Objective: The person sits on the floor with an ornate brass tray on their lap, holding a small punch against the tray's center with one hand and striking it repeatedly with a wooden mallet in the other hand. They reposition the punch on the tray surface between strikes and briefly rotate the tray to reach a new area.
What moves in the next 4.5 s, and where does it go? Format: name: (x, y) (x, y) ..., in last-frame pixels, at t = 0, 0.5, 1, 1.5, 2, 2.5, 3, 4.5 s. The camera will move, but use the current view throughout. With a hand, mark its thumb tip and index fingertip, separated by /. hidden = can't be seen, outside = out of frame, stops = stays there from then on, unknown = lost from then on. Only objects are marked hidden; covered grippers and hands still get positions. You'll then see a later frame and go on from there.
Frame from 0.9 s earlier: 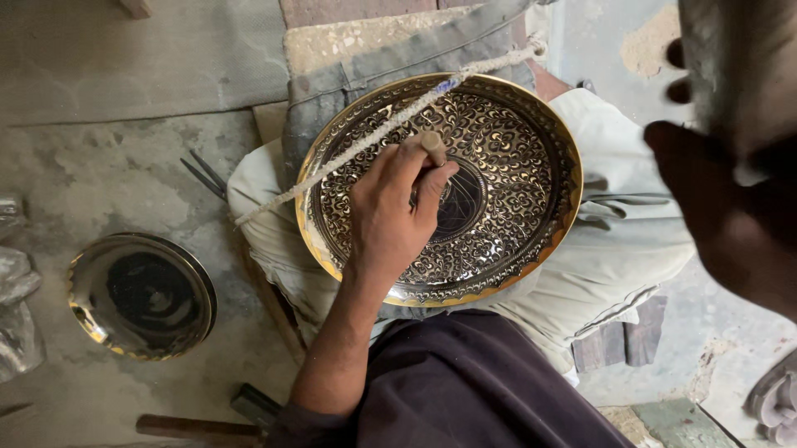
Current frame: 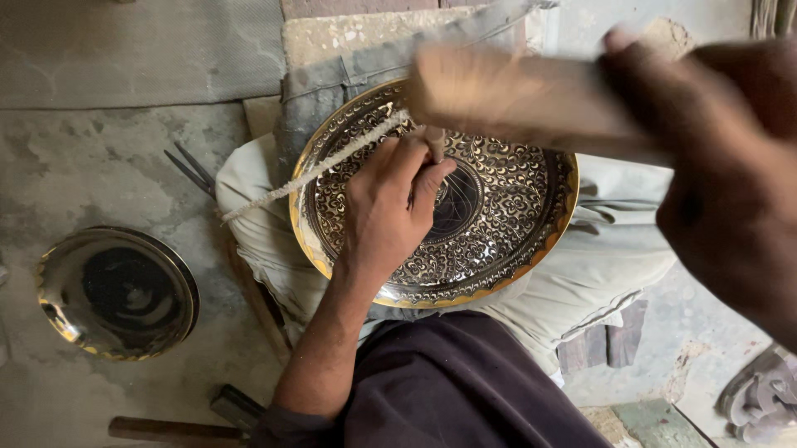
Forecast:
wooden mallet: (554, 106) (620, 83) (568, 128) (579, 145) (666, 84) (634, 75) (722, 66) (653, 77)
left hand: (451, 162)/(435, 148) (452, 160)/(438, 142) (450, 161)/(441, 133) (452, 161)/(448, 130) (445, 159)/(432, 134) (446, 155)/(429, 141) (447, 153)/(430, 129) (444, 156)/(446, 116)
right hand: (680, 110)/(640, 29) (673, 133)/(658, 65) (697, 141)/(670, 81) (685, 182)/(684, 110) (673, 154)/(670, 91) (662, 134)/(662, 77) (658, 125)/(659, 76) (670, 133)/(658, 93)

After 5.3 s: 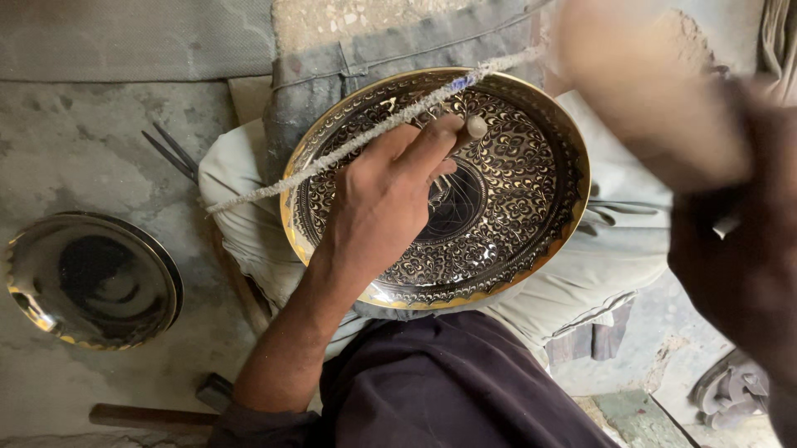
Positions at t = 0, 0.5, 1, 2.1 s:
wooden mallet: (654, 100) (601, 134) (742, 127) (572, 143)
right hand: (694, 182)/(713, 94) (677, 187)/(686, 120) (659, 184)/(660, 146) (657, 184)/(651, 143)

